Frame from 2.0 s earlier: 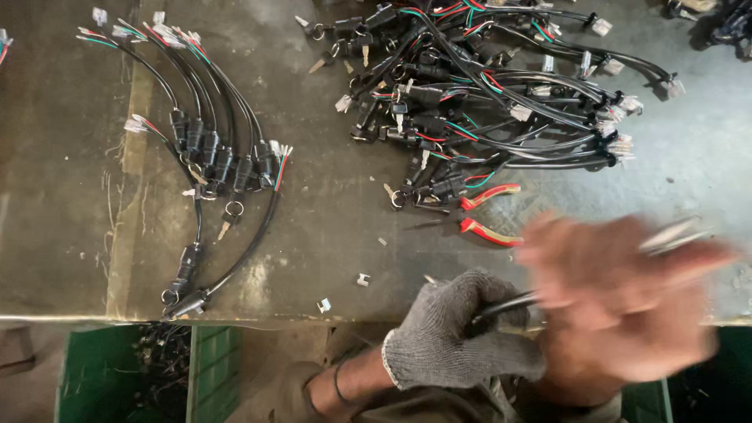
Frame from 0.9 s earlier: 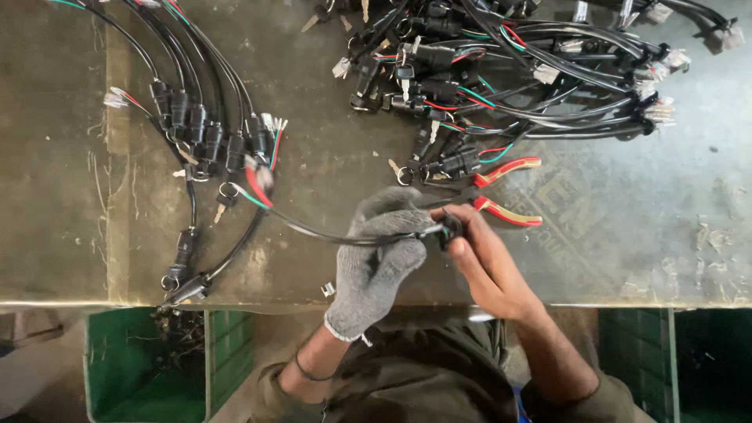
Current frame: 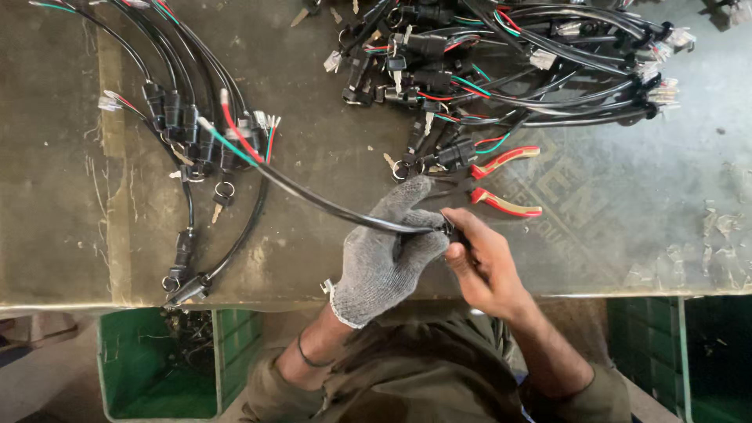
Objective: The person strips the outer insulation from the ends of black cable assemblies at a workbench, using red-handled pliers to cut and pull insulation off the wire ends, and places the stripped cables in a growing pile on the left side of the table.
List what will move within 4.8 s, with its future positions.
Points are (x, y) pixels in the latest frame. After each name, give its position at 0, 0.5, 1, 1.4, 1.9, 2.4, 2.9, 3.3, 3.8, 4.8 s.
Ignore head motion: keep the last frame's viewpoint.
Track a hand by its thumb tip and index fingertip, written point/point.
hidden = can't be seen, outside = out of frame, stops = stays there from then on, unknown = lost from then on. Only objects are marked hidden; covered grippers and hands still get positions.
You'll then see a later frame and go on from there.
red-handled pliers: (479, 183) (479, 183) (479, 183) (481, 184) (482, 236) (474, 230) (469, 239) (471, 253) (463, 249) (510, 207)
black cable with key switch: (358, 219) (397, 173) (370, 192) (411, 137) (496, 184) (498, 200) (469, 178) (484, 184) (485, 185) (198, 49)
left hand: (437, 243)/(419, 195) (453, 259)/(454, 208) (452, 269)/(454, 256) (406, 204)/(419, 180) (465, 270)/(452, 218) (459, 280)/(448, 193) (449, 258)/(422, 204) (426, 258)/(434, 221) (440, 280)/(432, 222) (395, 195)/(366, 138)
right hand: (449, 243)/(441, 215) (451, 232)/(445, 230) (446, 264)/(421, 244) (446, 233)/(477, 171) (469, 232)/(473, 207) (447, 225)/(468, 215) (461, 251)/(469, 229) (461, 256)/(473, 243) (449, 242)/(458, 228) (529, 88)/(518, 79)

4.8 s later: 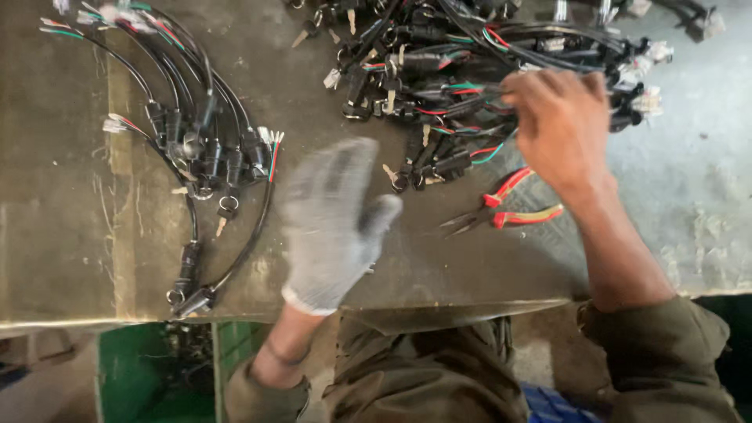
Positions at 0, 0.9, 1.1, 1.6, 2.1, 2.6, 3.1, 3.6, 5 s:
red-handled pliers: (496, 211) (496, 211) (496, 211) (496, 211) (496, 211) (496, 211) (496, 211) (496, 211) (524, 205)
black cable with key switch: (523, 102) (407, 274) (423, 269) (484, 271) (546, 250) (366, 230) (367, 216) (400, 176) (474, 171)
left hand: (394, 204)/(365, 150) (455, 242)/(453, 244) (384, 210)/(418, 191) (484, 287)/(476, 229) (488, 294)/(485, 271) (426, 225)/(427, 216) (447, 254)/(433, 222) (454, 254)/(452, 211) (440, 255)/(448, 231)
right hand: (520, 100)/(508, 92) (431, 276)/(422, 266) (438, 280)/(435, 272) (532, 277)/(484, 233) outside/(707, 179) (445, 239)/(463, 210) (448, 246)/(451, 216) (465, 251)/(453, 239) (562, 203)/(519, 196)

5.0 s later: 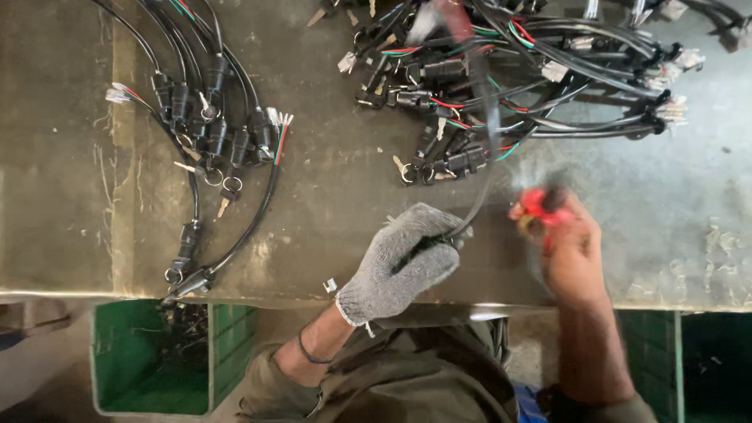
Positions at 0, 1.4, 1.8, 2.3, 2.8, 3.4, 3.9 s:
red-handled pliers: (538, 209) (475, 252) (466, 251) (471, 259) (498, 208) (510, 209) (510, 209)
black cable with key switch: (489, 170) (491, 179) (492, 173) (533, 227) (253, 87) (243, 67) (243, 67)
black cable with key switch: hidden hidden hidden hidden hidden (509, 166) (485, 205)
left hand: (445, 254)/(455, 230) (427, 262)/(432, 214) (432, 263)/(427, 211) (454, 310)/(466, 241) (281, 166)/(219, 112) (463, 225)/(411, 137) (448, 275)/(460, 263)
right hand: (574, 209)/(529, 198) (469, 260)/(481, 245) (439, 255)/(463, 244) (428, 258)/(457, 245) (500, 186)/(521, 147) (556, 185)/(509, 157) (503, 211)/(463, 206)

